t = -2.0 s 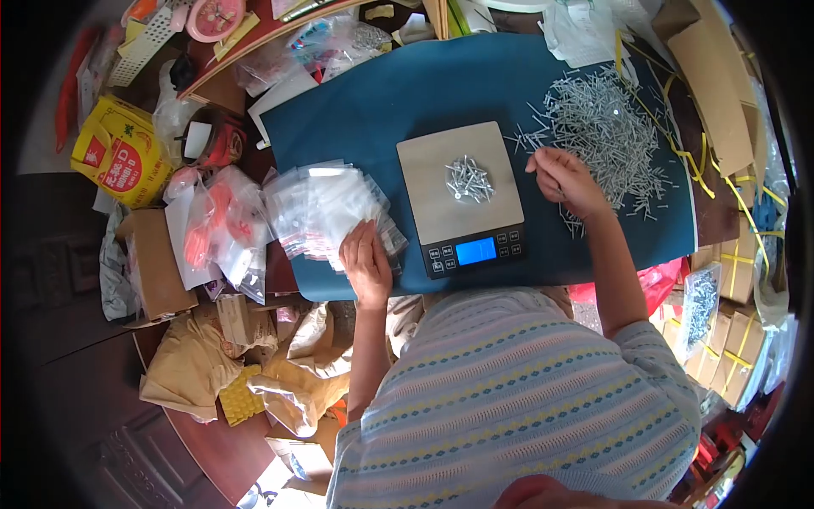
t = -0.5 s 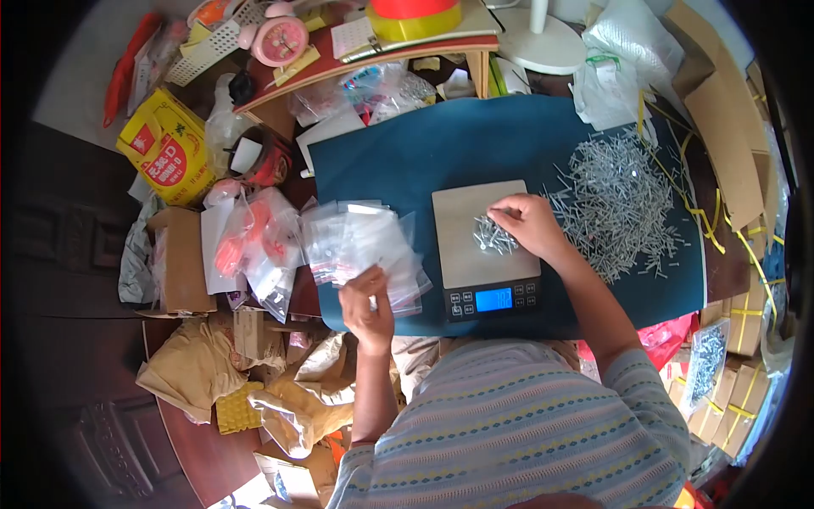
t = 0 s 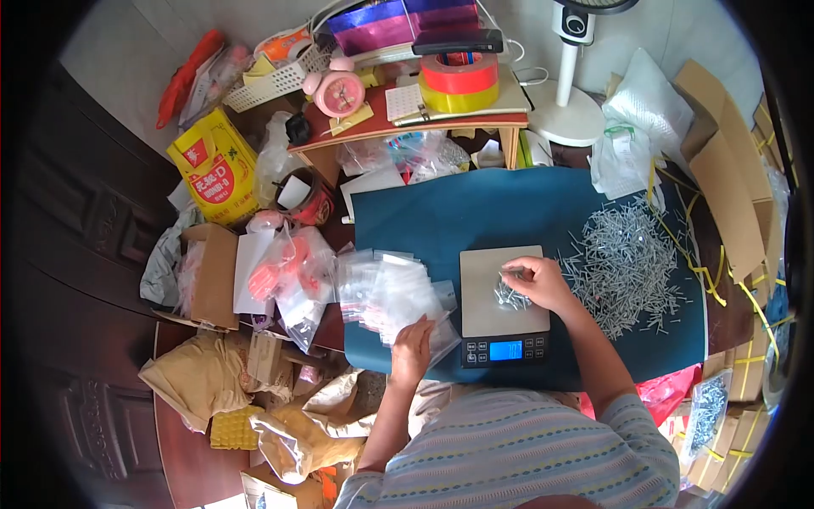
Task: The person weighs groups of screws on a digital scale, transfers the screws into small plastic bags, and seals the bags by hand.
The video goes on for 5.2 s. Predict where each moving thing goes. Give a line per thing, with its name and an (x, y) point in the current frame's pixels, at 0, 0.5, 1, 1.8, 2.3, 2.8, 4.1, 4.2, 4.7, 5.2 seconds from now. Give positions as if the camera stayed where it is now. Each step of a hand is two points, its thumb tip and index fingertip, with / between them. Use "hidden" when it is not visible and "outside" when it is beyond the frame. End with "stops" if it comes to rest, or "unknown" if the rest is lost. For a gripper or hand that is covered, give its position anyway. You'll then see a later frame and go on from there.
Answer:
bunch of silver screws: (511, 294) (511, 294) (511, 294) (511, 294) (511, 294) (510, 302) (474, 343) (474, 343) (476, 351) (482, 343)
small clear zip bag: (410, 298) (376, 280) (410, 294) (496, 352) (458, 335) (482, 327) (480, 337) (478, 340) (476, 348) (478, 353)
left hand: (426, 329)/(429, 322) (383, 308)/(388, 305) (412, 325)/(417, 316) (486, 356)/(472, 362) (453, 348)/(448, 346) (478, 347)/(481, 340) (472, 351)/(469, 348) (470, 350)/(468, 349) (485, 357)/(480, 346) (480, 358)/(480, 347)
right hand: (506, 281)/(506, 271) (507, 283)/(507, 272) (522, 273)/(524, 271) (505, 307)/(510, 324) (539, 296)/(545, 259) (510, 323)/(500, 289) (496, 327)/(502, 318) (497, 335)/(503, 325) (495, 349)/(503, 344) (497, 351)/(503, 351)

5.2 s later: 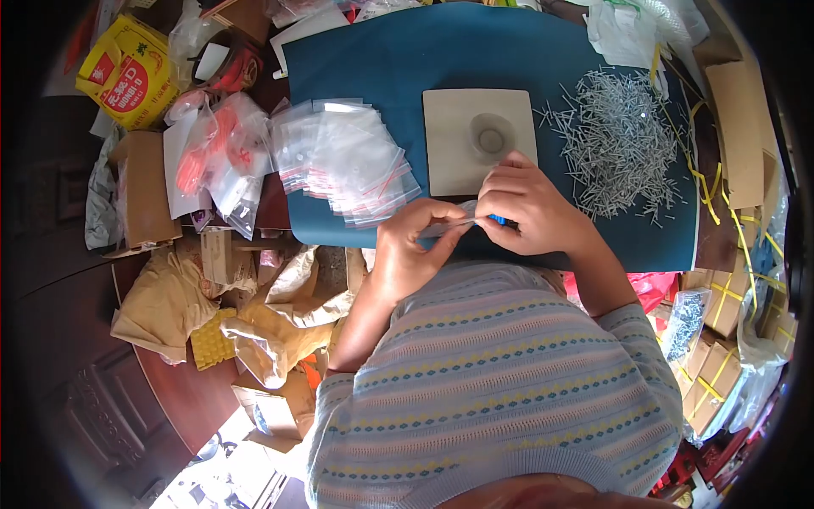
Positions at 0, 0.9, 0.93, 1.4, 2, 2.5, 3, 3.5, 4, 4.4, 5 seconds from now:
bunch of silver screws: (462, 208) (476, 188) (476, 189) hidden hidden hidden hidden hidden hidden hidden hidden
small clear zip bag: (455, 221) (462, 189) (460, 190) (368, 253) hidden hidden hidden hidden hidden hidden hidden
bunch of silver screws: hidden hidden hidden hidden (582, 151) (611, 126) (537, 110) (488, 131) stops
small clear zip bag: hidden hidden hidden hidden hidden hidden hidden hidden hidden (368, 151) (384, 157)
left hand: (458, 228)/(458, 213) (423, 232)/(396, 198) (431, 233)/(399, 189) (354, 262)/(354, 256) (367, 228)/(363, 222) (369, 225)/(366, 220) (368, 219)/(367, 214) (383, 200)/(381, 188) (372, 176)/(374, 168) (379, 182)/(382, 174) (360, 180)/(359, 173)
right hand: (481, 219)/(489, 221) (477, 234)/(502, 217) (475, 238)/(499, 220) (553, 170)/(562, 131) (579, 166)/(579, 135) (597, 130)/(595, 118) (531, 119)/(523, 105) (532, 106)/(525, 103) (504, 140)/(514, 132) (490, 139)/(503, 135) (558, 105)/(558, 88)

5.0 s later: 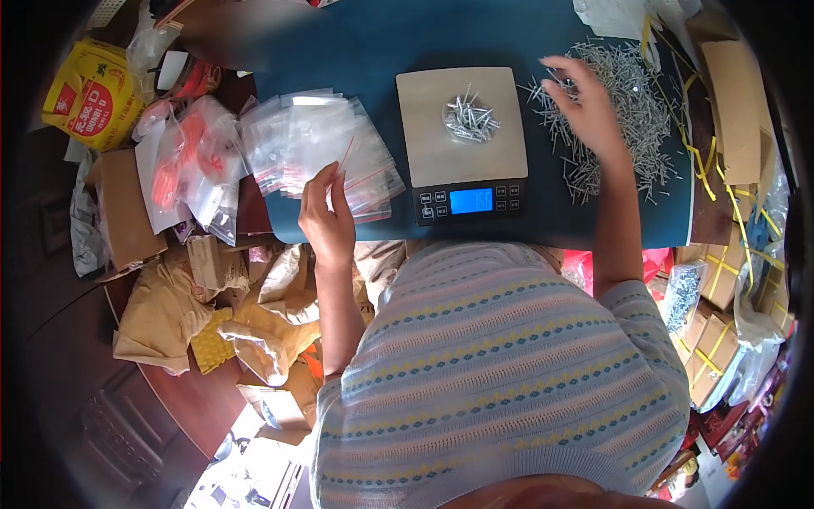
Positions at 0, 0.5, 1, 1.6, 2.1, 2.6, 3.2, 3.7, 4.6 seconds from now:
bunch of silver screws: (471, 118) (471, 118) (471, 118) (471, 118) (473, 116) (462, 142) (427, 168) (429, 174) (432, 187)
small clear zip bag: (359, 150) (349, 152) (443, 210) (424, 189) (443, 171) (452, 164) (429, 158) (420, 187) (428, 187)
left hand: (336, 179)/(334, 171) (344, 192)/(351, 179) (448, 220)/(441, 213) (424, 217)/(405, 220) (432, 198)/(430, 186) (451, 173)/(461, 161) (425, 171)/(420, 158) (429, 185)/(427, 180) (398, 200)/(390, 197)
right hand: (545, 83)/(544, 64) (481, 89)/(463, 65) (446, 188)/(447, 185) (484, 148)/(487, 87) (476, 151)/(474, 83) (481, 147)/(446, 118) (456, 133)/(462, 131) (427, 195)/(450, 174) (452, 202)/(488, 184)

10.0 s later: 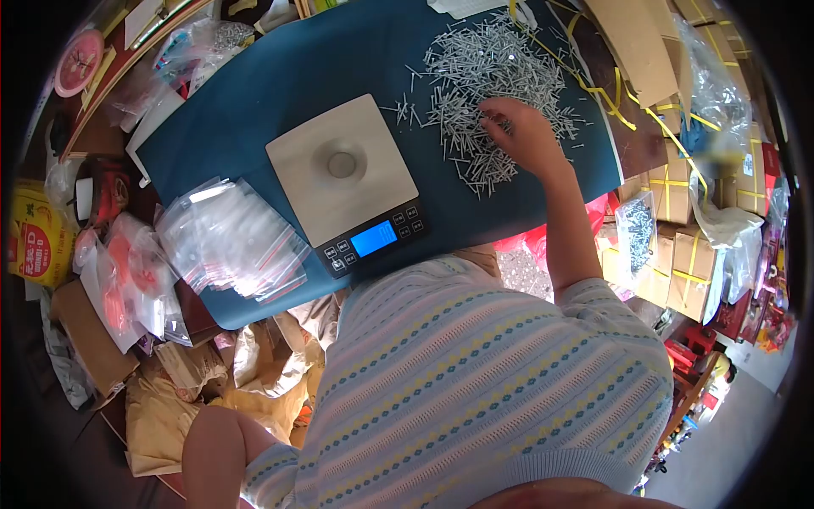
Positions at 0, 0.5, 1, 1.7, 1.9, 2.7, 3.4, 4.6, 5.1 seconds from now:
left hand: outside outside outside outside outside outside (88, 409)/(139, 424) (210, 321)/(181, 306) (234, 290)/(222, 288)

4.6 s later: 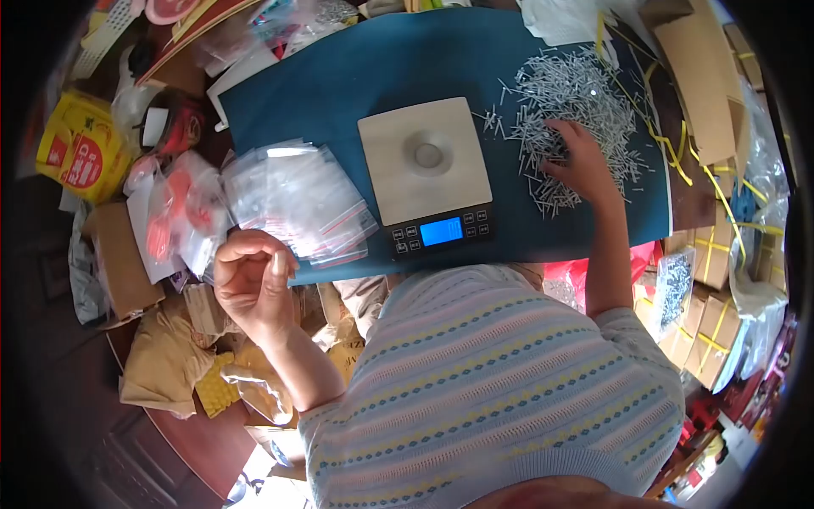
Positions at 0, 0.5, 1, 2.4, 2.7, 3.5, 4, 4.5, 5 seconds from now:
bunch of silver screws: hidden (533, 144) (552, 118) (423, 153) stops
small clear zip bag: hidden hidden hidden (330, 193) (334, 196) (334, 201) (343, 239) (354, 246) (355, 243)
left hand: (283, 261)/(255, 241) (306, 243)/(295, 238) (311, 245)/(302, 238) (330, 222)/(331, 210) (328, 220)/(326, 210) (322, 231)/(324, 219) (325, 241)/(318, 247) (340, 243)/(333, 241) (352, 242)/(341, 230)
right hand: (547, 163)/(548, 122) (533, 155)/(526, 139) (542, 129)/(540, 119) (537, 153)/(538, 133) (549, 133)/(548, 122) (454, 128)/(451, 118) (519, 109)/(514, 105) (438, 144)/(462, 145) (500, 117)/(506, 106)

